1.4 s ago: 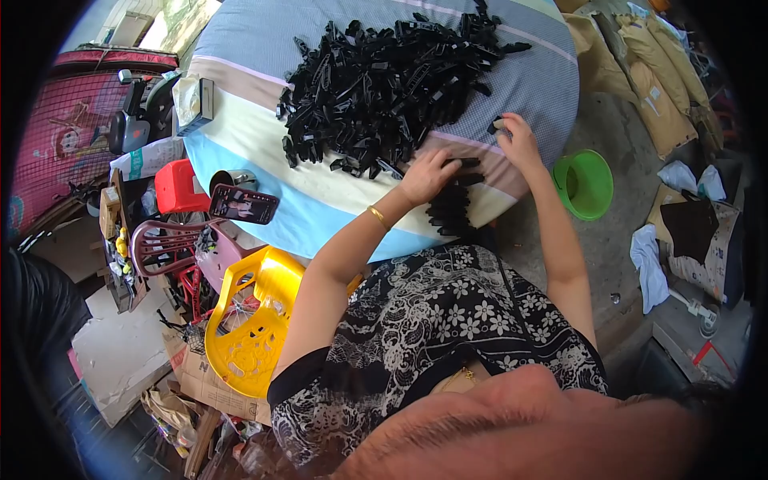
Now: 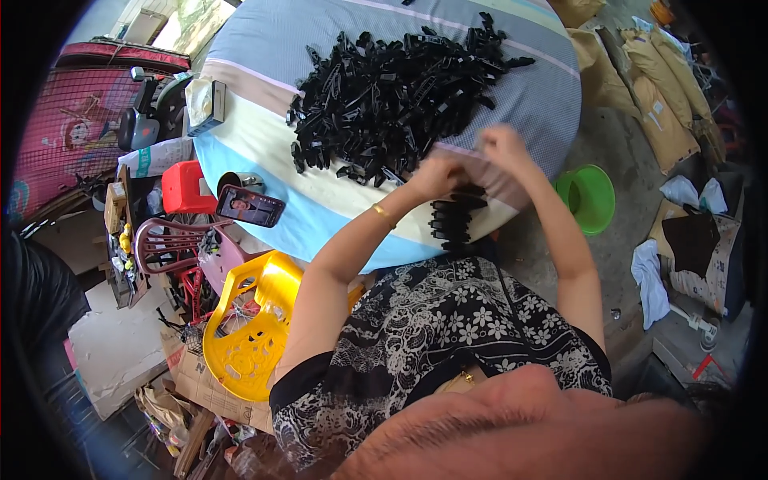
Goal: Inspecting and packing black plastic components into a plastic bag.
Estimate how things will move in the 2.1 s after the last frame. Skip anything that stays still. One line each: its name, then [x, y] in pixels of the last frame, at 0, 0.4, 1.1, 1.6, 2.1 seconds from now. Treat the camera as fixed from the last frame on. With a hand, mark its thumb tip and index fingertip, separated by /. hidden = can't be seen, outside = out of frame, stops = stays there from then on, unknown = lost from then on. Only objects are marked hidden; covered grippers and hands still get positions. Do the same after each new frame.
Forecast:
black plastic component: hidden [485, 118] [496, 171] [477, 172] [467, 170]
black plastic component: hidden [447, 111] [458, 144] [466, 169] [457, 168]
left hand: [456, 177]/[456, 167] [453, 132]/[453, 122] [448, 170]/[467, 164] [453, 174]/[458, 165] [456, 173]/[461, 163]
right hand: [484, 145]/[484, 138] [487, 128]/[485, 116] [499, 178]/[494, 166] [495, 178]/[487, 167] [480, 174]/[475, 168]

